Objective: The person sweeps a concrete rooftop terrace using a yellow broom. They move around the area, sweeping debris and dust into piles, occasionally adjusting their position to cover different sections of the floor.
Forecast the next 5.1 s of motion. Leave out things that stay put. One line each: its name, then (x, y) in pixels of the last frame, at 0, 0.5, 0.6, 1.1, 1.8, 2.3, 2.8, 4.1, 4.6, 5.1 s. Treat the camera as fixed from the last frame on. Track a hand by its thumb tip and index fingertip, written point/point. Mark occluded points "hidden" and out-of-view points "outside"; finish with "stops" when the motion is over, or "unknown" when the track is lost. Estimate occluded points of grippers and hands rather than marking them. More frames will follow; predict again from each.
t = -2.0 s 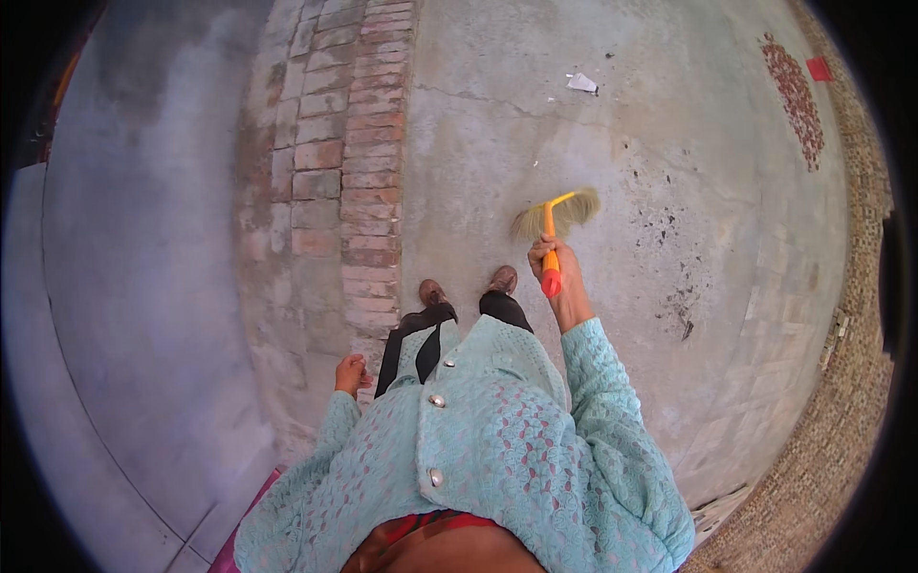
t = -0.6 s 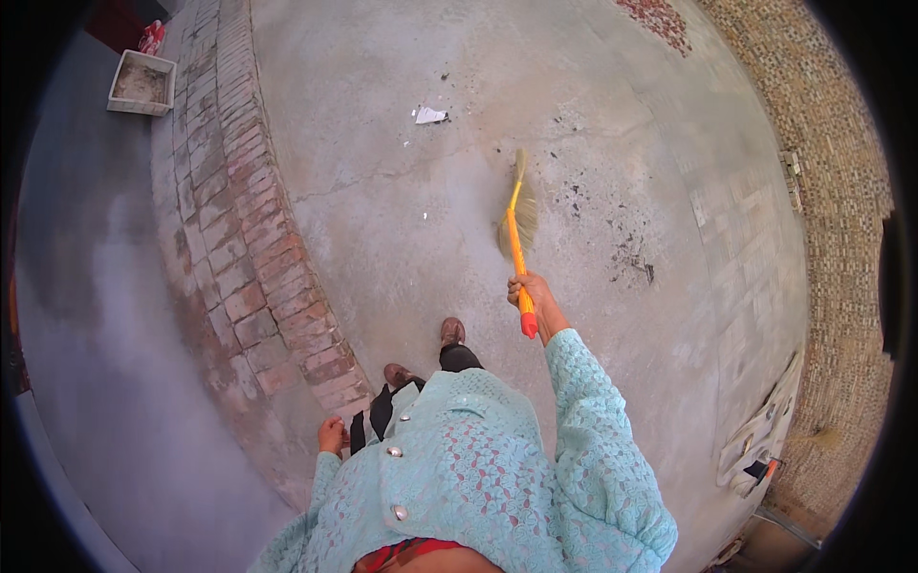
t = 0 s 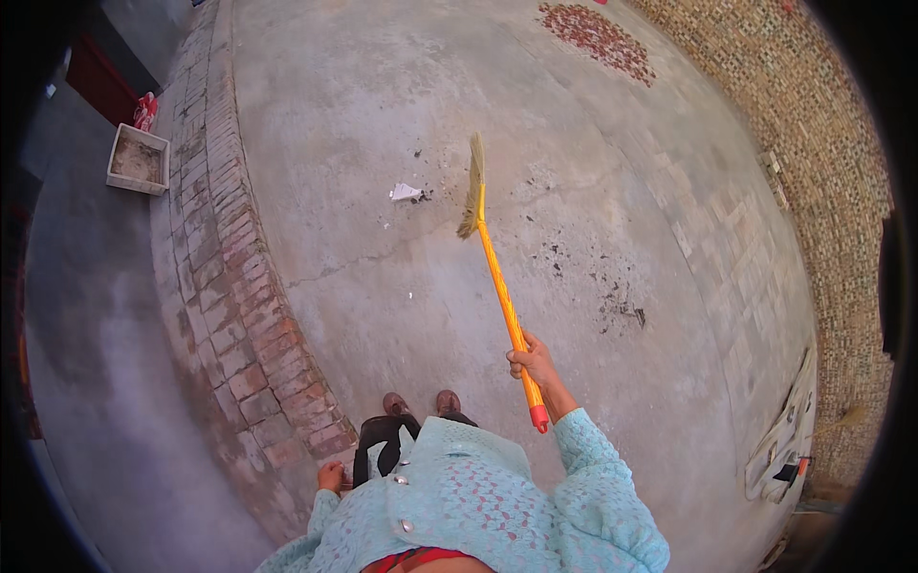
yellow broom with orange handle: (498, 272) (599, 343) (611, 355) (560, 307) (614, 327) (587, 327) (617, 321) (637, 246) (691, 328) (658, 241)
left hand: (341, 466)/(341, 462) (353, 410)/(355, 408) (351, 405)/(353, 404) (348, 430)/(349, 428) (375, 377)/(374, 377) (372, 388)/(371, 385) (386, 361)/(384, 360) (459, 283)/(458, 285) (475, 259)/(469, 260) (520, 259)/(513, 262)
right hand: (512, 356)/(514, 331) (588, 404)/(597, 388) (599, 409)/(605, 399) (546, 333)/(545, 333) (605, 406)/(616, 382) (576, 362)/(579, 356) (600, 401)/(612, 381) (643, 311)/(644, 298) (684, 349)/(685, 348) (663, 277)/(660, 271)

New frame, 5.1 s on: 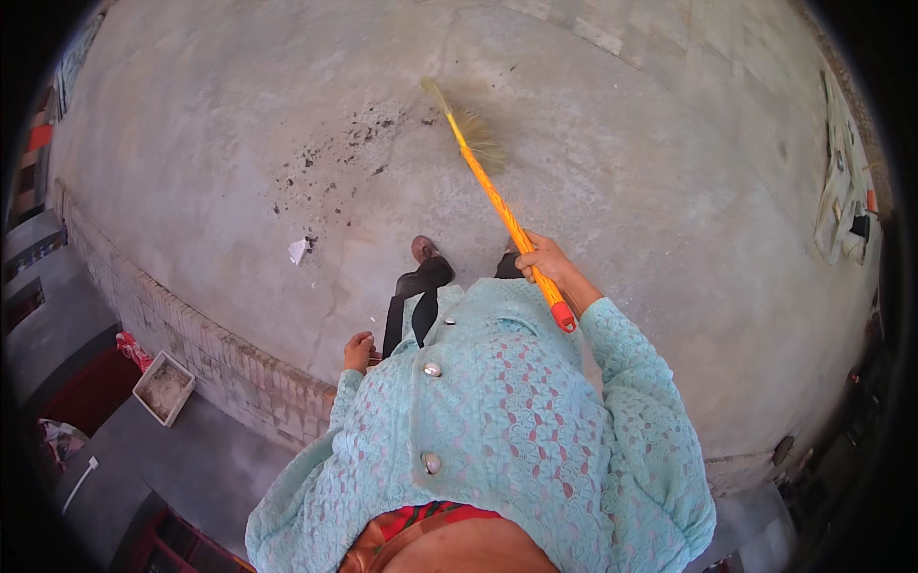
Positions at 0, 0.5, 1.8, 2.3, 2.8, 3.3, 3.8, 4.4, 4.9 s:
yellow broom with orange handle: (495, 201) (552, 174) (619, 230) (504, 183) (692, 213) (577, 128) (497, 25) (553, 7) outside
left hand: (371, 337)/(372, 334) (358, 305)/(359, 301) (360, 303)/(360, 299) (363, 285)/(364, 281) (370, 292)/(370, 288) (378, 327)/(378, 324) (386, 245)/(388, 244) (390, 181)/(388, 183) (410, 114)/(411, 119)
right hand: (522, 263)/(519, 245) (580, 268)/(580, 235) (613, 282)/(615, 274) (559, 287)/(556, 246) (678, 261)/(678, 256) (566, 171)/(567, 169) (567, 97)/(568, 71) (578, 40)/(576, 37) outside

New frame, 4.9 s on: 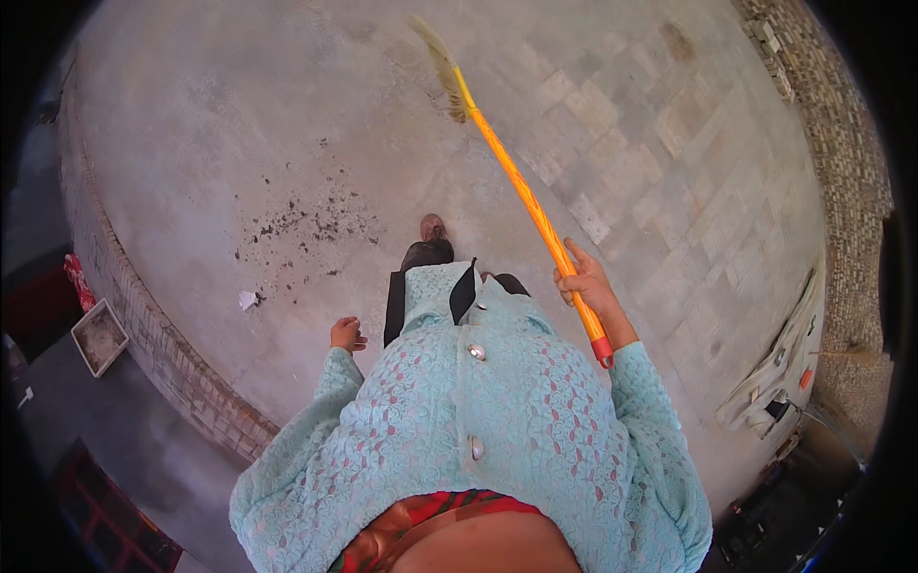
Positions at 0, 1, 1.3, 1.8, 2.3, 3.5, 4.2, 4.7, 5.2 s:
yellow broom with orange handle: (516, 182) (555, 100) (629, 84) (458, 73) (388, 2) (278, 112) (253, 97) (328, 106) (259, 120)
left hand: (357, 321)/(357, 318) (382, 239)/(380, 238) (383, 274)/(380, 272) (402, 273)/(399, 273) (382, 239)/(383, 238) (420, 240)/(422, 242) (433, 250)/(436, 251) (419, 244)/(421, 245) (440, 252)/(441, 253)
right hand: (564, 286)/(568, 243) (628, 194)/(614, 162) (647, 135)/(642, 125) (505, 106)/(500, 99) (462, 20)/(447, 13) (336, 30)/(321, 50) (288, 56)/(275, 63) (373, 28)/(357, 40) (323, 57)/(298, 69)

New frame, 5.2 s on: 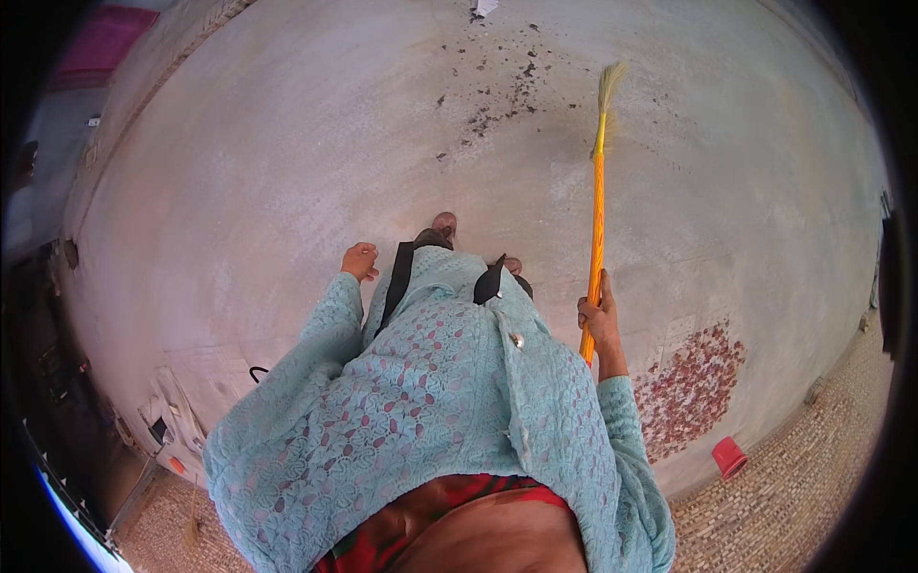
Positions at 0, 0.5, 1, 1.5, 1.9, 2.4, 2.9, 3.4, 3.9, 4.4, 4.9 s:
yellow broom with orange handle: (598, 208) (438, 216) (584, 154) (474, 159) (515, 158) (614, 99) (485, 116) (577, 26) (424, 44) (577, 9) (478, 3)
left hand: (375, 253)/(375, 249) (358, 276)/(359, 272) (357, 278)/(357, 274) (367, 250)/(369, 248) (340, 246)/(341, 244) (362, 250)/(362, 249) (352, 250)/(352, 248) (355, 183)/(357, 183) (336, 191)/(339, 192) (348, 153)/(350, 155) (350, 171)/(352, 173)
right hand: (584, 309)/(604, 274) (493, 276)/(485, 249) (586, 220)/(600, 192) (528, 261)/(528, 221) (552, 216)/(560, 196) (620, 174)/(627, 150) (526, 154)/(525, 138) (598, 79)/(601, 63) (483, 67)/(473, 62) (588, 31)/(590, 28) (543, 45)/(530, 37)

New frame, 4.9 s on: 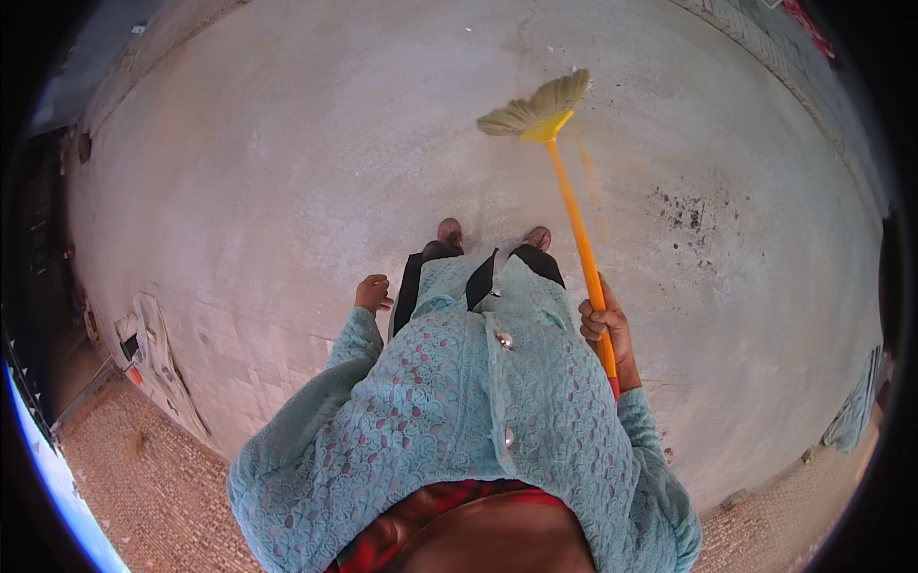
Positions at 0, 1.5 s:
yellow broom with orange handle: (571, 205) (558, 99)
left hand: (386, 282)/(386, 278) (401, 238)/(401, 235)
right hand: (596, 316)/(595, 275) (589, 161)/(584, 133)

